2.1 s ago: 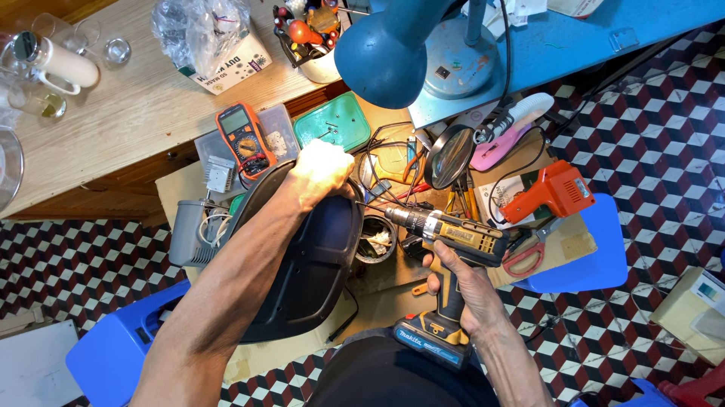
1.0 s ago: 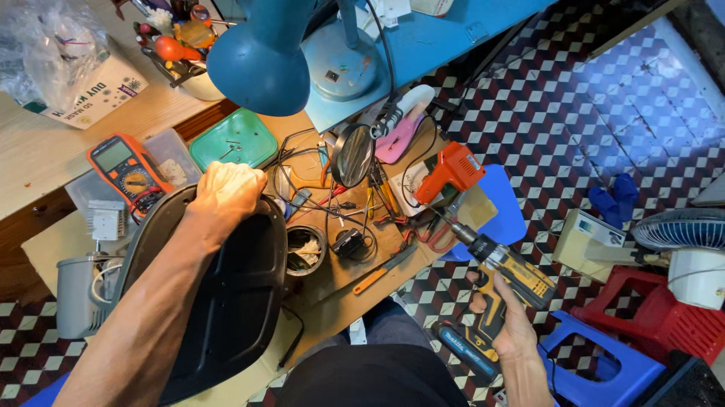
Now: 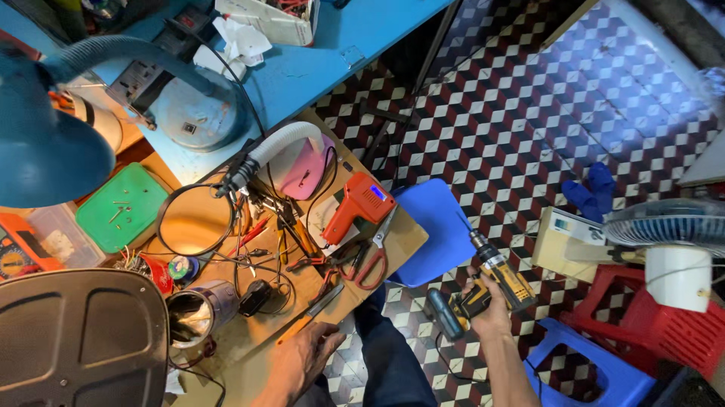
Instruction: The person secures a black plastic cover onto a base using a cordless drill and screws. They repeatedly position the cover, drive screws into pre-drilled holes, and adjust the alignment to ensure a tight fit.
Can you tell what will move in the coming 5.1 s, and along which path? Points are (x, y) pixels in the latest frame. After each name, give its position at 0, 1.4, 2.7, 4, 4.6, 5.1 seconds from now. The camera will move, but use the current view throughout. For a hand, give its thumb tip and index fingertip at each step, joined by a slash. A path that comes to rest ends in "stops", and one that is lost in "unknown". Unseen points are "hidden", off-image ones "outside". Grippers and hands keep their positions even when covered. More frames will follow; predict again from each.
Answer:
black plastic base with cover: (68, 350) (68, 350) (68, 350) (68, 350) (68, 350) (71, 370)
yellow and black cordless drill: (498, 288) (466, 232) stops
thin metal rod: hidden hidden hidden (210, 313) (207, 319) (194, 206)
left hand: (340, 337)/(337, 327) (267, 352)/(261, 336) (210, 368)/(208, 352) (238, 339)/(240, 332) outside outside
right hand: (483, 275)/(476, 270) (293, 239)/(309, 253) (329, 205)/(343, 202) (216, 312)/(213, 309) (221, 329)/(224, 321) (193, 226)/(200, 230)

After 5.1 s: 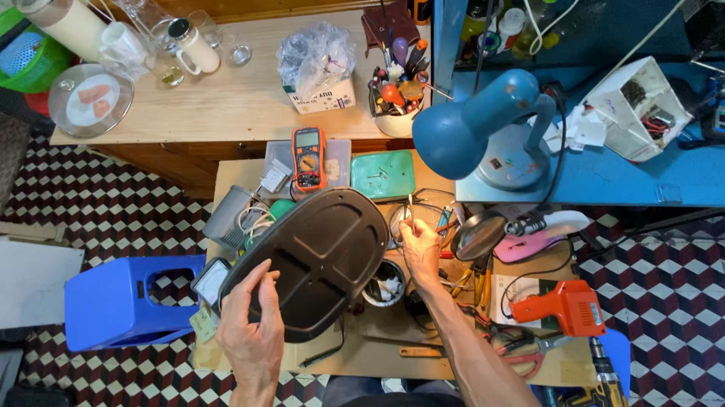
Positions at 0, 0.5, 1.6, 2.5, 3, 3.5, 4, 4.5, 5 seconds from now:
black plastic base with cover: (312, 263) (316, 266) (303, 266) (205, 210) (198, 211) (200, 202) stops
thin metal rod: (411, 211) (419, 205) (469, 313) (433, 277) (430, 271) (422, 277) (433, 272) (411, 254) hidden
left hand: (271, 283)/(267, 265) (255, 247)/(245, 229) (267, 311)/(248, 297) (142, 273)/(166, 266) (135, 279)/(156, 280) (134, 264)/(160, 257) (131, 260)/(163, 253) (130, 254)/(166, 246) (120, 251)/(159, 253)
right hand: (401, 223)/(397, 228) (412, 210)/(413, 215) (468, 320)/(463, 325) (433, 286)/(430, 290) (426, 283)/(426, 286) (418, 293)/(424, 288) (428, 283)/(435, 275) (418, 254)/(420, 246) (357, 246)/(353, 243)

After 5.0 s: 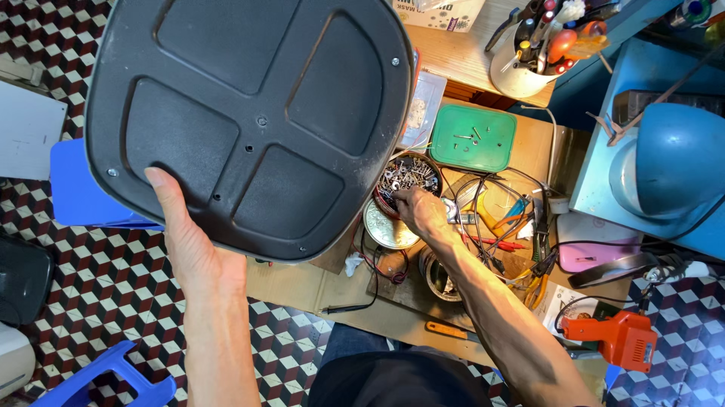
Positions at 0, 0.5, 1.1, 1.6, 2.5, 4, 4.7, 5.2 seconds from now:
black plastic base with cover: (252, 111) (244, 110) (240, 113) (233, 115) (258, 130) (271, 126) (330, 146) (383, 185)
small silver screw: hidden hidden hidden (407, 167) (245, 176) hidden (334, 187) (395, 229)
left hand: (151, 180)/(186, 171) (144, 178)/(179, 177) (138, 181)/(176, 183) (130, 187)/(172, 188) (157, 194)/(195, 176) (169, 191)/(205, 177) (242, 199)/(248, 188) (316, 225)/(299, 200)
right hand: (404, 203)/(398, 197) (389, 197)/(391, 184) (402, 172)/(405, 172) (406, 169)/(410, 167) (263, 176)/(265, 161) (238, 167)/(262, 176) (526, 299)/(503, 304) (572, 347)/(556, 338)

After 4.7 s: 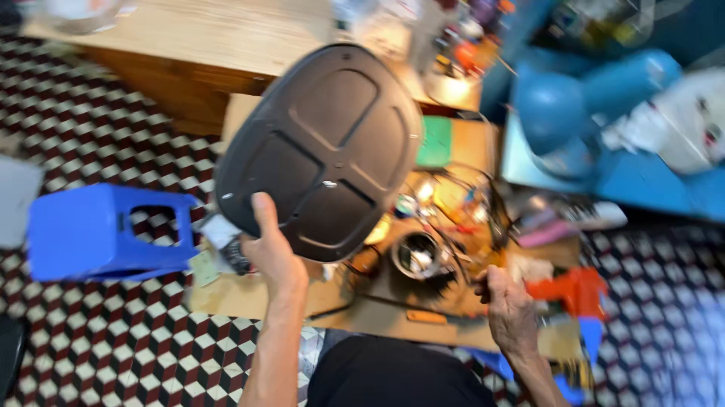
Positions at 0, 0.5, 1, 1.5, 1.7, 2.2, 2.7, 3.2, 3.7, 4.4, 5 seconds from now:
black plastic base with cover: (323, 155) (366, 183) (373, 186) (365, 196) (365, 196) (365, 196) (365, 196) (355, 207) (356, 200) stops
yellow and black cordless drill: (578, 376) (578, 376) (578, 376) (578, 376) (565, 383) outside (620, 390) (510, 343) (496, 329) (493, 331) (487, 332)
small silver screw: (330, 183) (380, 215) (386, 216) (373, 224) (373, 224) (373, 224) (373, 224) (359, 229) (360, 223) stops
left hand: (257, 198)/(256, 199) (317, 217)/(299, 206) (319, 215)/(300, 205) (365, 323)/(364, 303) (402, 354)/(398, 329) (471, 357)/(467, 336) (414, 292)/(411, 276) (318, 262)/(278, 250) (329, 238)/(306, 221) stops
right hand: (493, 267)/(478, 281) (549, 328)/(536, 326) (546, 349)/(532, 345) (522, 377)/(521, 385) (505, 379)/(513, 396) (501, 383)/(500, 386) (508, 376)/(507, 360) (443, 316)/(444, 305) (438, 312)/(438, 302) stops

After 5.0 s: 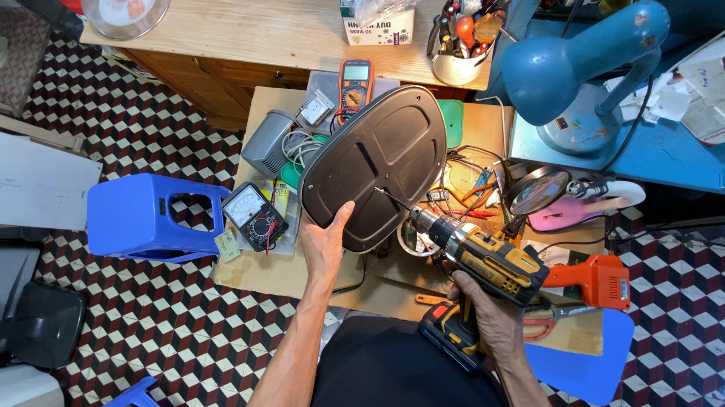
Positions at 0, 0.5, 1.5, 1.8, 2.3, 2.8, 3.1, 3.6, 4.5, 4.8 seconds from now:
yellow and black cordless drill: (489, 275) (486, 277) (487, 276) (487, 276) (466, 286) (477, 275) (481, 266) stops
right hand: (459, 279)/(460, 265) (456, 281)/(459, 269) (458, 280)/(460, 267) (458, 280)/(461, 266) (434, 303)/(439, 280) (444, 280)/(453, 260) (446, 272)/(451, 267) stops

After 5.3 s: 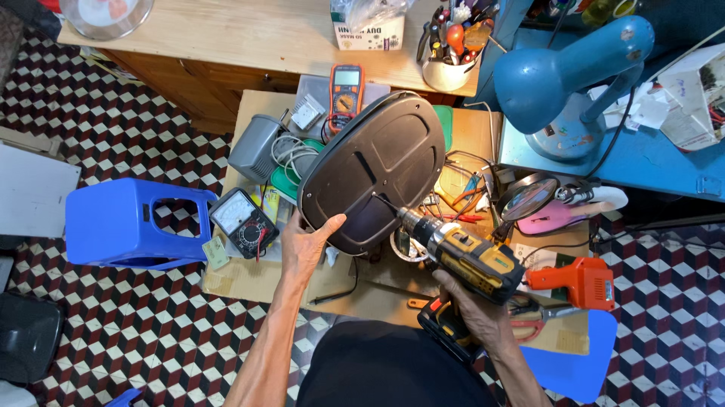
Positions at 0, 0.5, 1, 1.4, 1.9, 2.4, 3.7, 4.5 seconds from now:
black plastic base with cover: (373, 174) (369, 176) (370, 176) (373, 175) (372, 185) (365, 169) (287, 135) (274, 131)
yellow and black cordless drill: (471, 271) (466, 265) (465, 270) (467, 273) (456, 276) (472, 284) (434, 249) (439, 230)
small silver screw: (374, 194) (371, 192) (372, 194) (375, 192) (374, 200) (366, 187) (285, 159) (271, 156)
left hand: (341, 220)/(328, 202) (338, 218)/(325, 204) (338, 220)/(325, 205) (338, 216)/(328, 205) (384, 148)/(346, 100) (368, 144)/(342, 103) (257, 99)/(254, 71) (201, 53)/(208, 59)
right hand: (440, 279)/(443, 272) (436, 273)/(440, 264) (438, 278)/(440, 264) (437, 281)/(441, 264) (428, 286)/(438, 263) (445, 293)/(449, 276) (403, 218)/(411, 196) (363, 156)/(352, 149)

